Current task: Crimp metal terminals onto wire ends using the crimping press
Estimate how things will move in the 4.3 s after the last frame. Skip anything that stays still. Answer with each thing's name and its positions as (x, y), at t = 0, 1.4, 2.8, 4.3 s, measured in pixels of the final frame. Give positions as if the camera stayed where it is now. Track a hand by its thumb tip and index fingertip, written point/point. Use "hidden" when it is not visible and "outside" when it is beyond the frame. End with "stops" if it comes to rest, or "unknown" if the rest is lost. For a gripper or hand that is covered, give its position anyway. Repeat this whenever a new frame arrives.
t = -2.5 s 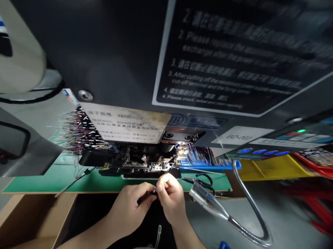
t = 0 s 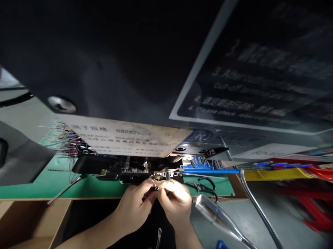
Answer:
left hand: (155, 191)/(162, 188) (155, 191)/(157, 195) stops
right hand: (160, 186)/(155, 189) (159, 182)/(157, 181) (160, 183)/(161, 192) (160, 183)/(157, 180)

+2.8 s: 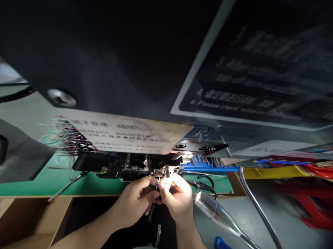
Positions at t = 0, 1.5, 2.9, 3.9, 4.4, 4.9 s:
left hand: (160, 191)/(159, 193) (155, 187)/(157, 194) (152, 187)/(155, 194) (156, 189)/(157, 196) (156, 189)/(162, 189) (155, 185)/(159, 189)
right hand: (160, 181)/(161, 190) (160, 181)/(157, 178) (158, 179)/(156, 180) (159, 181)/(161, 188) (159, 181)/(157, 181) (158, 181)/(158, 183)

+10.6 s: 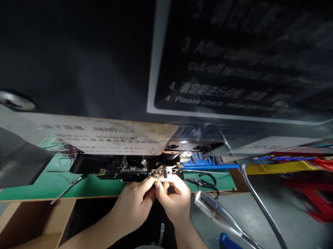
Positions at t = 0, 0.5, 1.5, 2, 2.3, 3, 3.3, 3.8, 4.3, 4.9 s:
black cable with multicolored wire ends: (156, 183) (155, 183) (241, 210) hidden hidden hidden hidden hidden hidden hidden
black cable with multicolored wire ends: (70, 187) (70, 187) (70, 187) (67, 189) (67, 200) (130, 231) (132, 228) (136, 221) (139, 212) (143, 209)
left hand: (152, 188)/(157, 194) (152, 188)/(159, 191) (112, 206)/(118, 198) (71, 187)/(69, 186) (66, 200)/(63, 202) (125, 231)/(128, 238) (125, 225)/(130, 213) (137, 215)/(145, 205) (145, 208)/(144, 213) (145, 206)/(147, 208)
right hand: (158, 181)/(157, 181) (158, 180)/(155, 181) (237, 206)/(234, 215) unknown

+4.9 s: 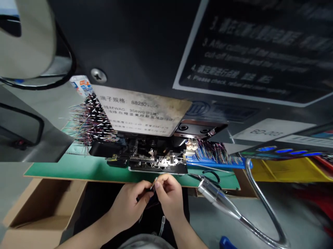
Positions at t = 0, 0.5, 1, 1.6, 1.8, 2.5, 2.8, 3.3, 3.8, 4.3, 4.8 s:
black cable with multicolored wire ends: (150, 192) (156, 192) (161, 190) (163, 183) (163, 182) (163, 173) stops
left hand: (151, 192)/(153, 194) (155, 192)/(156, 197) (167, 185)/(165, 187) (165, 182)/(166, 183) (163, 181)/(165, 183) (159, 176)/(165, 176) (160, 177)/(164, 176) (158, 177)/(164, 178) (158, 176)/(161, 181) (157, 177)/(161, 180) (158, 177)/(163, 178)
right hand: (156, 180)/(157, 185) (157, 183)/(159, 186) (167, 178)/(168, 177) (168, 171)/(169, 177) (167, 172)/(167, 177) (165, 171)/(163, 166) (164, 171)/(165, 169) (164, 170)/(165, 167) (164, 170)/(165, 179) (163, 171)/(162, 166) (164, 171)/(164, 170)

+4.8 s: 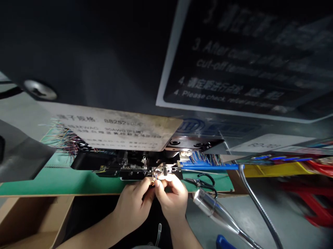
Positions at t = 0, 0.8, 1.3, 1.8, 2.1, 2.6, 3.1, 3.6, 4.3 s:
right hand: (157, 180)/(157, 180) (158, 181)/(156, 176) (157, 180)/(157, 176) (157, 180)/(156, 177) (158, 181)/(158, 187) (159, 182)/(160, 191) (159, 181)/(156, 184) (158, 180)/(156, 174) (159, 180)/(159, 186)

